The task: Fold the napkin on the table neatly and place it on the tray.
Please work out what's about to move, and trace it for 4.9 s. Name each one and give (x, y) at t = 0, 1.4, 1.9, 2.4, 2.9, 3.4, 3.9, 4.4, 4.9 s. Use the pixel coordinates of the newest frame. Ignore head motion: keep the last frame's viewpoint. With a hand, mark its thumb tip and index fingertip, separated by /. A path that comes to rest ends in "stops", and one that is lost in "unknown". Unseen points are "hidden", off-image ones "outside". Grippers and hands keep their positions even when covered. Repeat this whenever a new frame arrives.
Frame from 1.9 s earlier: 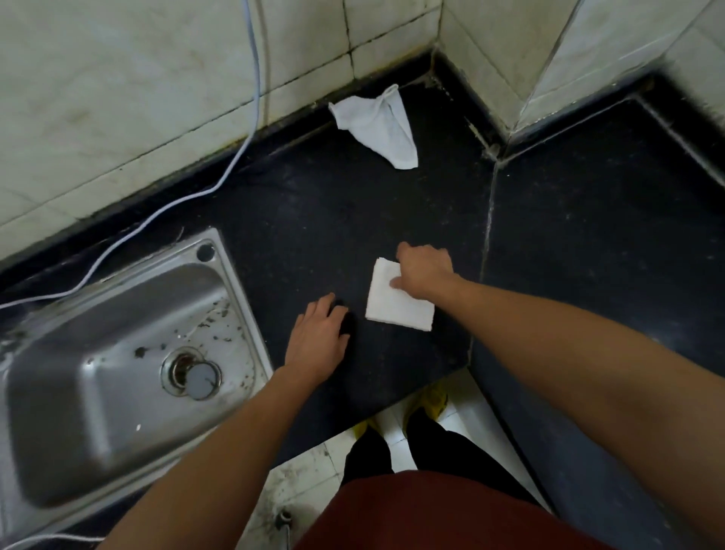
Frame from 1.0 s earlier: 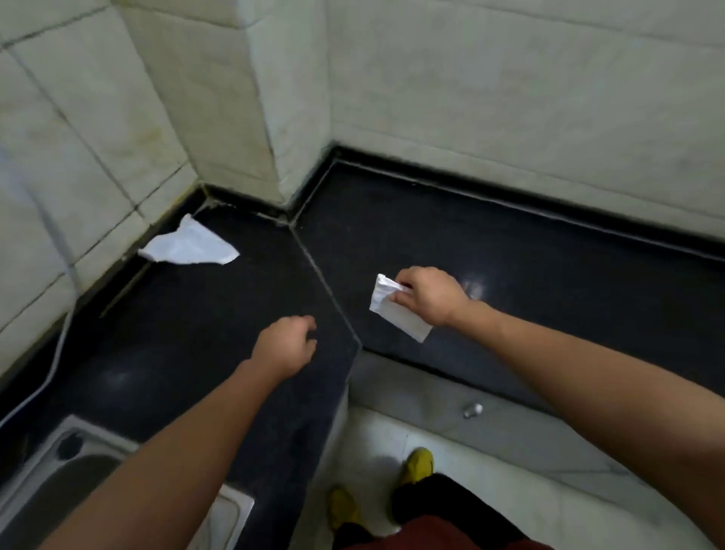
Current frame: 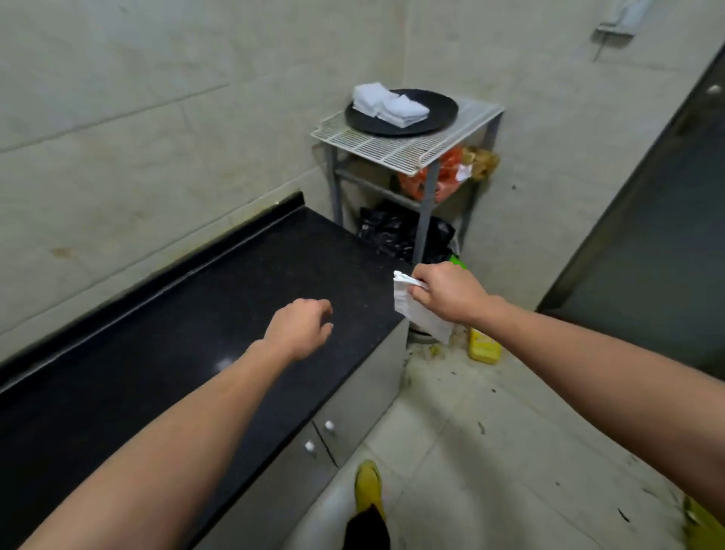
white cloth napkin: (421, 311) (463, 72) (426, 81) (416, 96) (418, 97) (418, 97) hidden hidden hidden
left hand: (331, 321)/(329, 312) (420, 111)/(415, 102) (418, 96)/(408, 95) (410, 102)/(403, 100) (407, 106)/(395, 101) (390, 135)/(381, 138) (396, 294)/(387, 302) outside outside
right hand: (410, 288)/(417, 286) (455, 60)/(448, 63) (412, 72)/(406, 73) (400, 90)/(397, 88) (415, 106)/(405, 100) (406, 94)/(395, 96) (385, 213)/(367, 215) (302, 480)/(270, 493) outside

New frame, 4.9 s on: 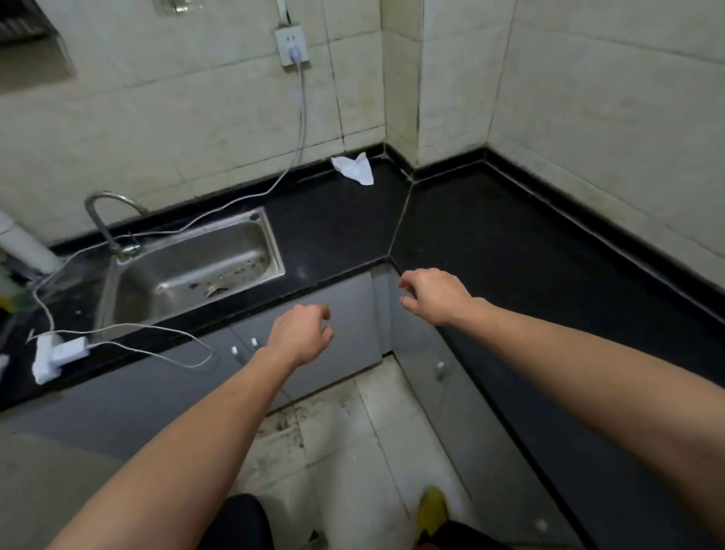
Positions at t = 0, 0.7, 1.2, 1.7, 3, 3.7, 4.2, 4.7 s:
white cloth napkin: (355, 169) (355, 169) (355, 169) (353, 163) (350, 210) (334, 222) (336, 219) (337, 211)
left hand: (330, 323)/(328, 311) (286, 205)/(284, 204) (299, 192)/(298, 193) (302, 195)/(300, 198) (324, 205)/(321, 204) (302, 213)/(302, 212) (301, 207)/(302, 208) (326, 235)/(326, 231)
right hand: (401, 295)/(399, 280) (337, 194)/(339, 190) (352, 179)/(356, 178) (361, 169)/(374, 168) (362, 214)/(363, 212) (351, 212)/(350, 213) (360, 195)/(362, 197) (362, 228)/(359, 223)

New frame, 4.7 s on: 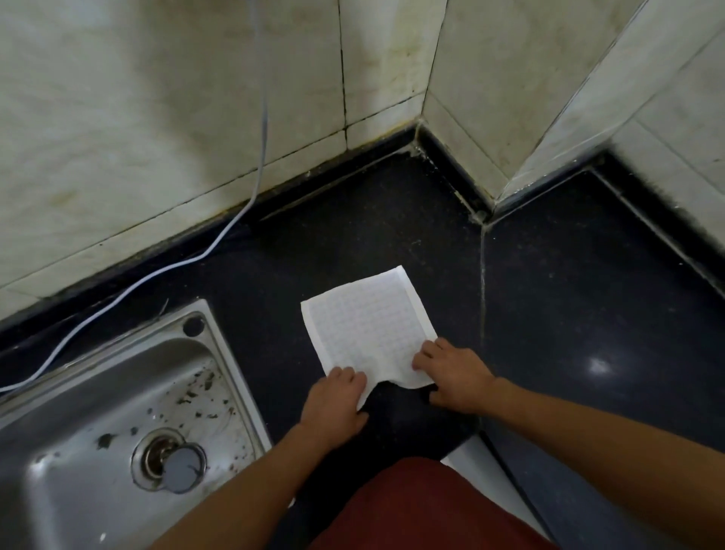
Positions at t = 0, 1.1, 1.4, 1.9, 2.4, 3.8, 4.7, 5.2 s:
white cloth napkin: (368, 329) (376, 352) (374, 348) (371, 347) (361, 350) (345, 361) (443, 436) outside
left hand: (366, 411)/(360, 391) (318, 362)/(312, 378) (317, 351)/(308, 365) (330, 384)/(325, 371) (306, 385)/(300, 369) (323, 432)/(323, 399) (317, 413)/(324, 401) outside
right hand: (432, 388)/(418, 363) (423, 322)/(436, 327) (412, 311)/(419, 309) (417, 334)/(429, 320) (392, 331)/(399, 325) (333, 347)/(328, 324) (435, 403)/(453, 396) outside

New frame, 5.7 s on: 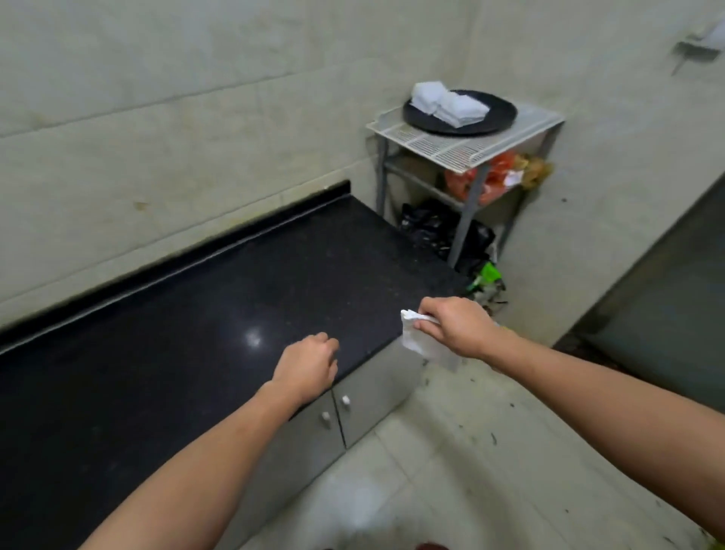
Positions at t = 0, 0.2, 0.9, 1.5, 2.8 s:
white cloth napkin: (428, 341) (493, 314) (547, 137) (500, 72) (436, 90)
left hand: (334, 357)/(332, 352) (408, 309)/(403, 307) (481, 130)/(478, 130) (488, 89)/(485, 85) (436, 94)/(428, 88)
right hand: (412, 321)/(424, 318) (484, 290)/(493, 291) (542, 116)/(547, 120) (503, 48)/(499, 51) (443, 93)/(436, 85)

